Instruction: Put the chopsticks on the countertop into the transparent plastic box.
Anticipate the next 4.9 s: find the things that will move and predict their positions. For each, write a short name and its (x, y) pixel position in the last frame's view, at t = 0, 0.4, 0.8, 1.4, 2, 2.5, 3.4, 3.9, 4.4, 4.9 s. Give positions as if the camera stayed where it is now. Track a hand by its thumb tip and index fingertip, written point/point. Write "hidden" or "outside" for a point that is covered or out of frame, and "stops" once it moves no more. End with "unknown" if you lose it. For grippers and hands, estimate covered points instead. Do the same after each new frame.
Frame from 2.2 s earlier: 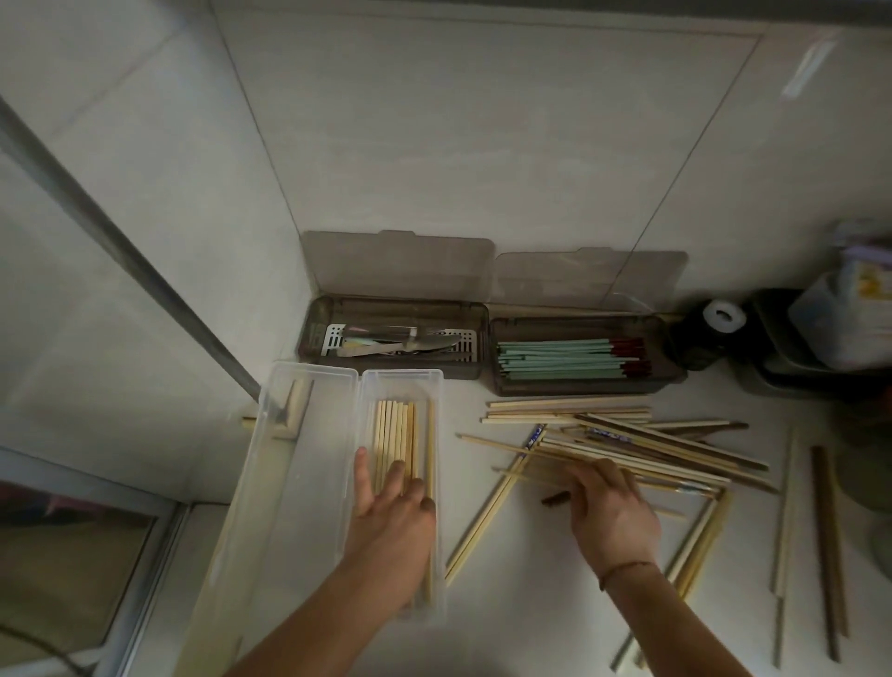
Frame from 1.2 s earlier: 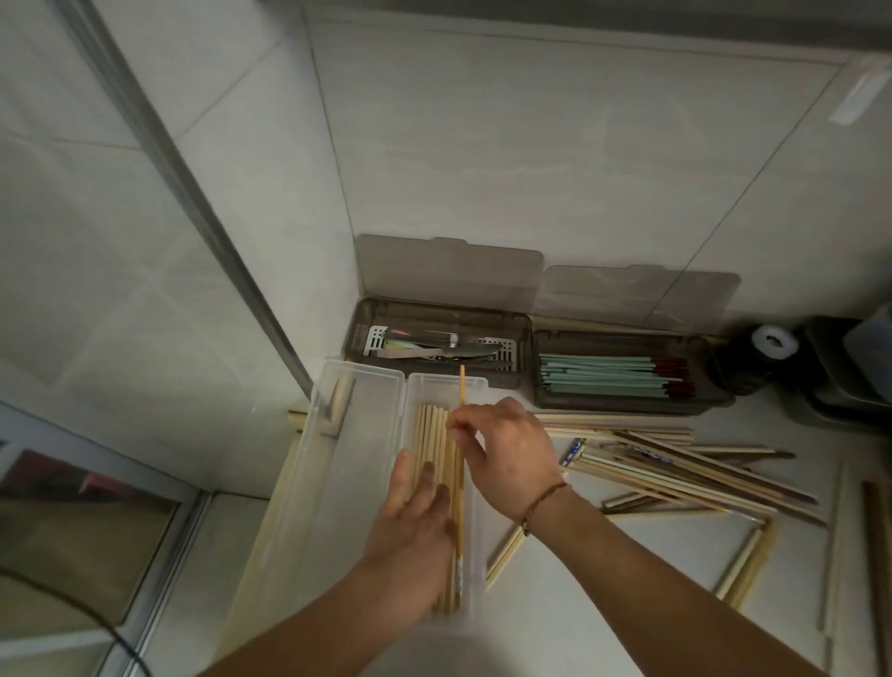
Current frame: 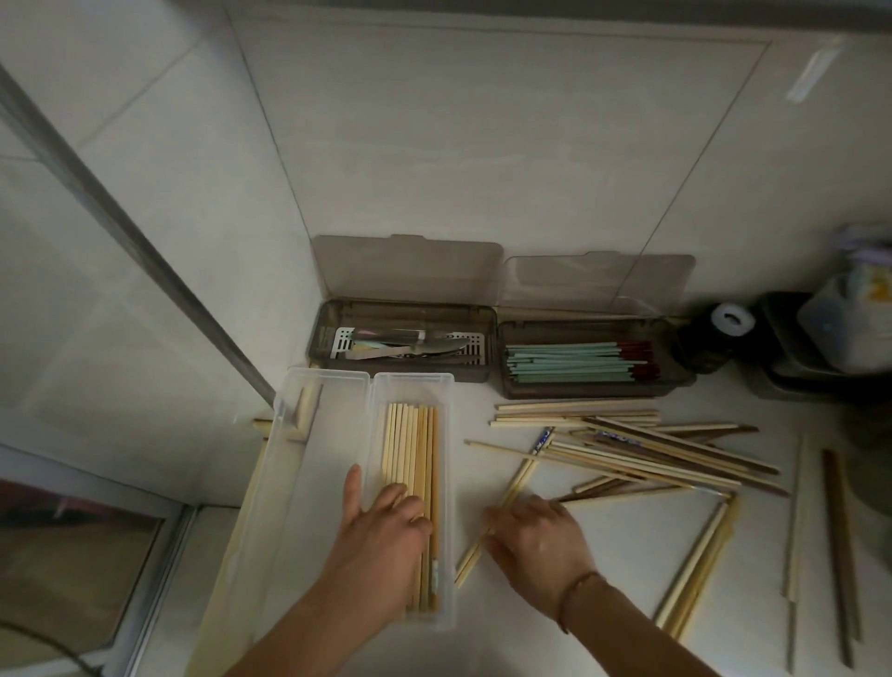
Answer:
transparent plastic box with hinged lid: (410, 496) (410, 496) (410, 496) (410, 496) (410, 496) (410, 496) (416, 492) (447, 506) stops
bamboo chopstick with blue patterned end: (503, 503) (507, 530) (473, 513) (436, 508) (447, 503) (474, 509) stops
light bamboo chopstick: (502, 514) (519, 532) (512, 526) (512, 526) (522, 549) (523, 578) (414, 506) hidden hidden hidden
left hand: (403, 544)/(430, 524) (433, 561)/(442, 549) (473, 495)/(480, 522) (439, 452)/(430, 474) (441, 482)/(448, 475) (424, 622)/(376, 539) (406, 638)/(362, 599) (401, 645)/(353, 617) (430, 644)/(377, 625) (449, 656)/(395, 640)
right hand: (490, 547)/(491, 535) (509, 552)/(506, 532) (490, 615)/(481, 591) (518, 559)/(524, 552) (515, 552)/(524, 565) (533, 586)/(544, 614) (414, 520)/(426, 522) (606, 527)/(605, 517) (691, 546)/(707, 578) (703, 553)/(702, 579)

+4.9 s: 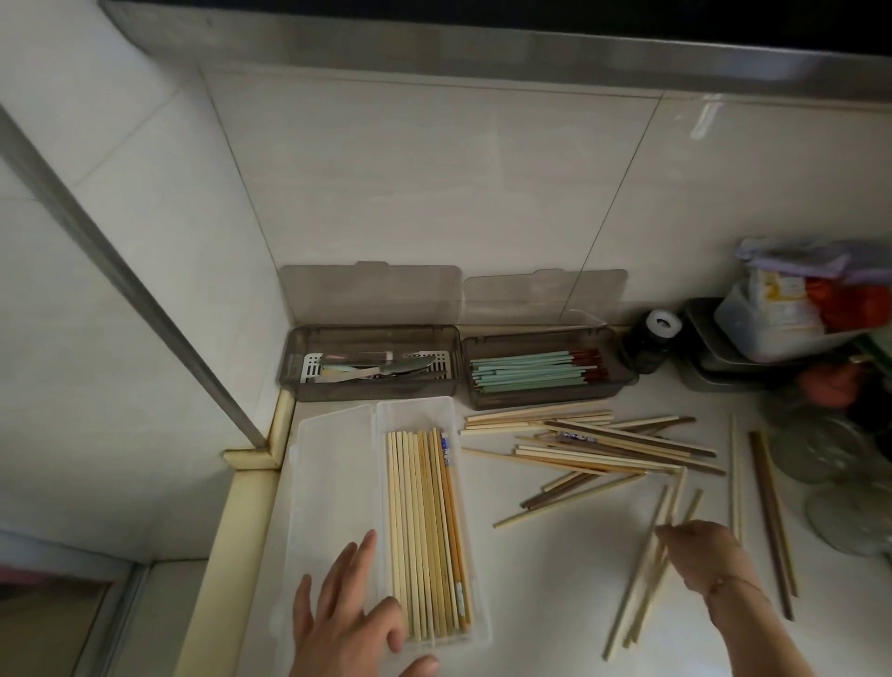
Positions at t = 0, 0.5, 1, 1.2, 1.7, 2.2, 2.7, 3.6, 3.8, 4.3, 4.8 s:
yellow bamboo chopstick: (659, 556) (425, 532) (408, 536) hidden hidden hidden hidden hidden hidden hidden hidden
pale bamboo chopstick: (637, 569) (637, 569) (637, 569) (637, 569) (637, 569) (651, 540) (421, 518) hidden hidden hidden hidden
light bamboo chopstick: (668, 565) (668, 565) (668, 565) (668, 565) (668, 565) (668, 565) (668, 565) (650, 581) (655, 573) (430, 509) (424, 529)
left hand: (438, 654)/(385, 649) (441, 655)/(385, 606) (438, 663)/(385, 614) (436, 641)/(389, 614) (402, 580)/(412, 554) (404, 582)/(418, 554) (405, 580)/(407, 552) (405, 585)/(430, 570) (398, 588)/(428, 567) (402, 589)/(413, 562) (404, 585)/(412, 559)
right hand: (658, 531)/(660, 554) (422, 504)/(416, 498) (410, 524)/(394, 504) (443, 533)/(433, 526) (666, 533)/(674, 556) (647, 530)/(654, 530) (421, 492)/(411, 475) (646, 556)/(654, 580) (653, 559)/(652, 593) (436, 485)/(417, 472) (414, 524)/(407, 502)

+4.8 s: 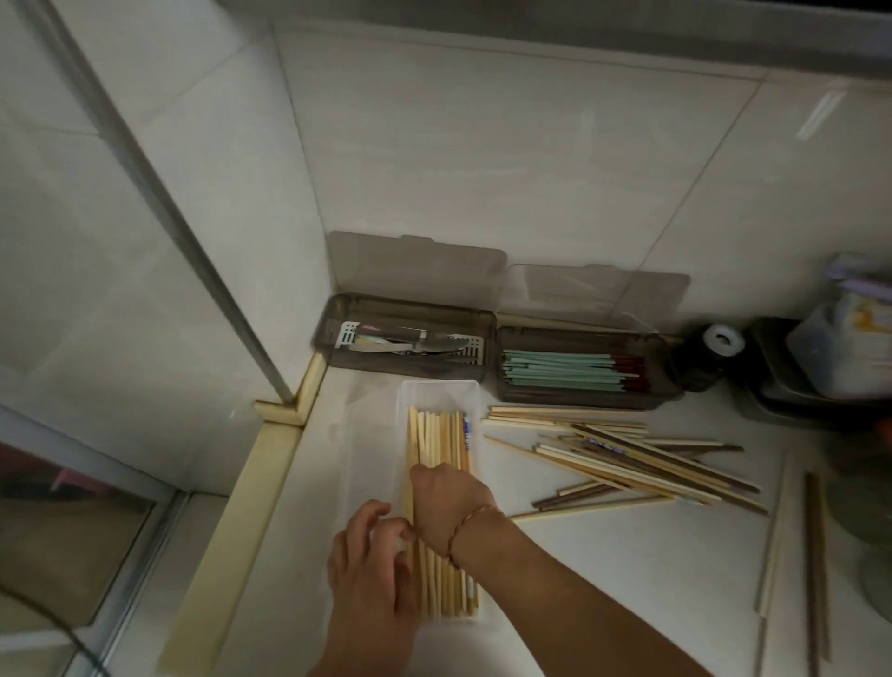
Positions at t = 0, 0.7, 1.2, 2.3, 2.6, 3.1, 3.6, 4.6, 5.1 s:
dark brown chopstick: (813, 576) (822, 581) (792, 605) (511, 513) (502, 523) stops
light bamboo chopstick: (591, 508) (591, 508) (591, 508) (591, 508) (591, 508) (599, 532) (464, 502) (458, 515) hidden
tan wooden chopstick: (824, 565) (824, 565) (824, 565) (824, 565) (824, 565) (824, 565) (824, 565) (822, 596) (577, 471)
left hand: (403, 559)/(416, 536) (415, 561)/(424, 537) (411, 562)/(427, 539) (407, 570)/(429, 541) (405, 564)/(428, 542) (402, 564)/(430, 538) (407, 562)/(419, 527) (416, 563)/(421, 518) (412, 560)/(421, 516)
right hand: (424, 502)/(421, 480) (819, 598)/(828, 610) (780, 609)/(786, 641) (511, 552)/(504, 549) (528, 540)/(517, 526) (596, 541)/(583, 534) (464, 459)/(443, 452) (802, 607)/(824, 637) (577, 497)/(570, 507)

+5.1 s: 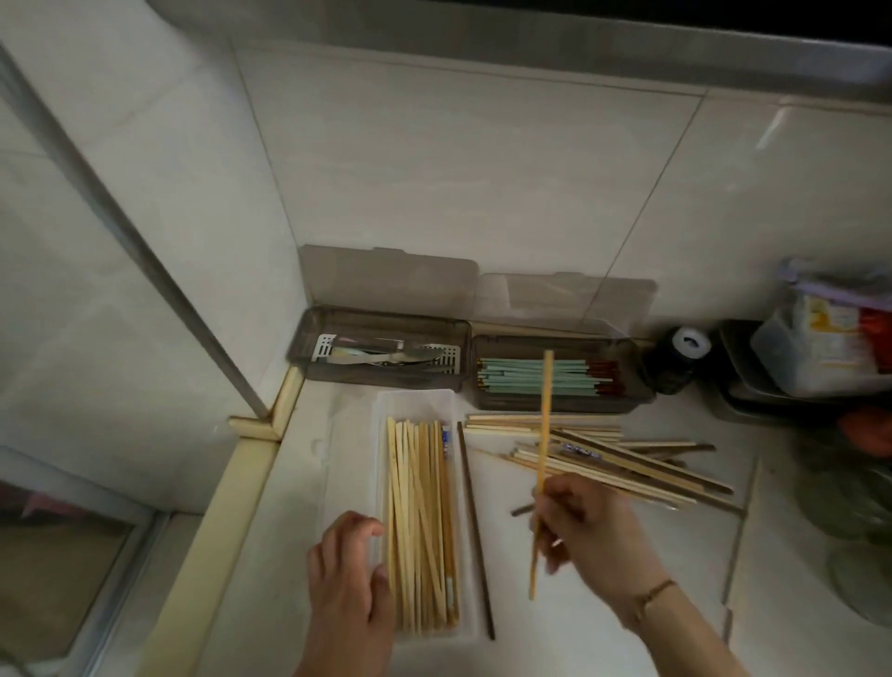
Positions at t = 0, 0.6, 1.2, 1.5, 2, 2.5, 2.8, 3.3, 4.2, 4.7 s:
tan wooden chopstick: (541, 476) (413, 523) hidden hidden hidden hidden hidden hidden hidden hidden
thin bamboo chopstick: (546, 472) (546, 472) (538, 472) (547, 479) (489, 524) (427, 517) hidden hidden hidden hidden
orange chopstick with silver label: (595, 484) (595, 484) (595, 484) (604, 499) (602, 498) (602, 498) (602, 498) (592, 518) (598, 589) (598, 589)
pale bamboo chopstick: hidden hidden hidden hidden (606, 472) (606, 472) (606, 472) (611, 487) (424, 493) (424, 523)
right hand: (544, 501)/(537, 512) (412, 525)/(404, 513) (552, 489)/(551, 477) (566, 491)/(569, 497) (475, 523)/(469, 518) (414, 528)/(419, 512) (532, 473)/(518, 464) (619, 501)/(621, 496) (423, 514)/(416, 514) (425, 524)/(425, 511)

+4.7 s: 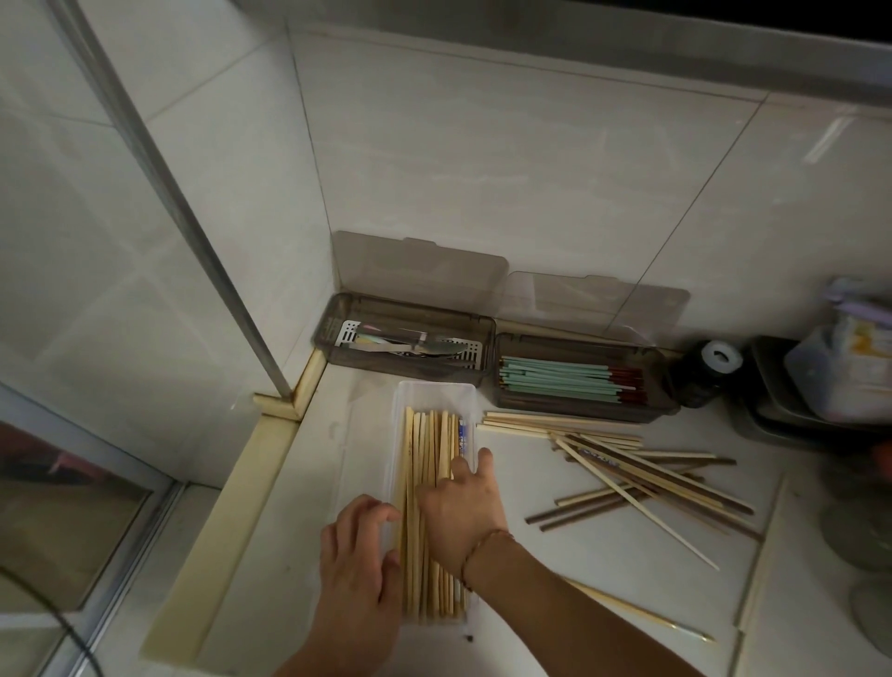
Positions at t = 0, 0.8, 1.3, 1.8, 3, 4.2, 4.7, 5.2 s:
pale bamboo chopstick: (637, 504) (627, 500) (444, 508) hidden hidden hidden hidden hidden
light bamboo chopstick: (562, 424) (562, 424) (562, 424) (562, 424) (580, 416) hidden hidden hidden
light bamboo chopstick: hidden hidden hidden hidden (561, 453) (561, 453) (562, 463) (590, 449)
right hand: (439, 515)/(439, 502) (632, 509)/(625, 497) (444, 517)/(454, 526) (498, 441)/(492, 436) (553, 409)/(548, 398) (549, 459)/(536, 451) (532, 488)/(528, 470) (534, 434)/(526, 429)

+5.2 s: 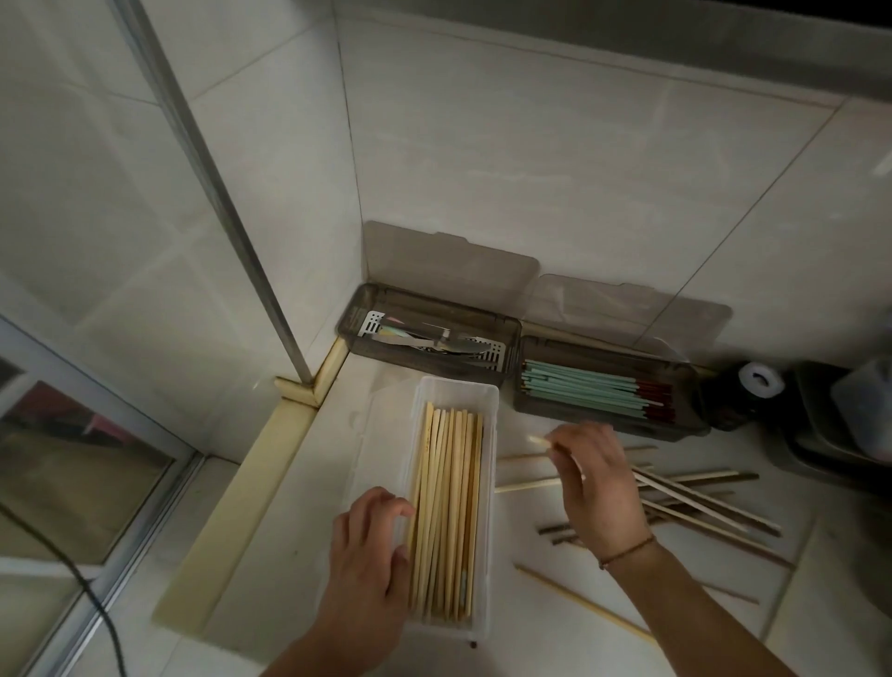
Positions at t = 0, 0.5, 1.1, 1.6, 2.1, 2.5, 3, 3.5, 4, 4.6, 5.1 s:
light bamboo chopstick: (613, 468) (438, 494) hidden hidden hidden hidden hidden hidden hidden hidden hidden
tan bamboo chopstick: (578, 452) (578, 452) (575, 453) (596, 441) (449, 479) (435, 506) hidden hidden hidden hidden hidden
light bamboo chopstick: hidden (670, 474) (670, 474) (670, 474) (670, 474) (670, 474) (674, 482) (668, 477) (443, 490) (444, 515) hidden
right hand: (554, 445)/(546, 439) (440, 447)/(428, 439) (549, 432)/(542, 421) (561, 429)/(555, 428) (448, 455)/(433, 454) (438, 465)/(428, 452) (671, 507)/(669, 489) (679, 477)/(666, 474) (445, 477)/(432, 472) (597, 463)/(583, 459) (708, 496)/(698, 492)

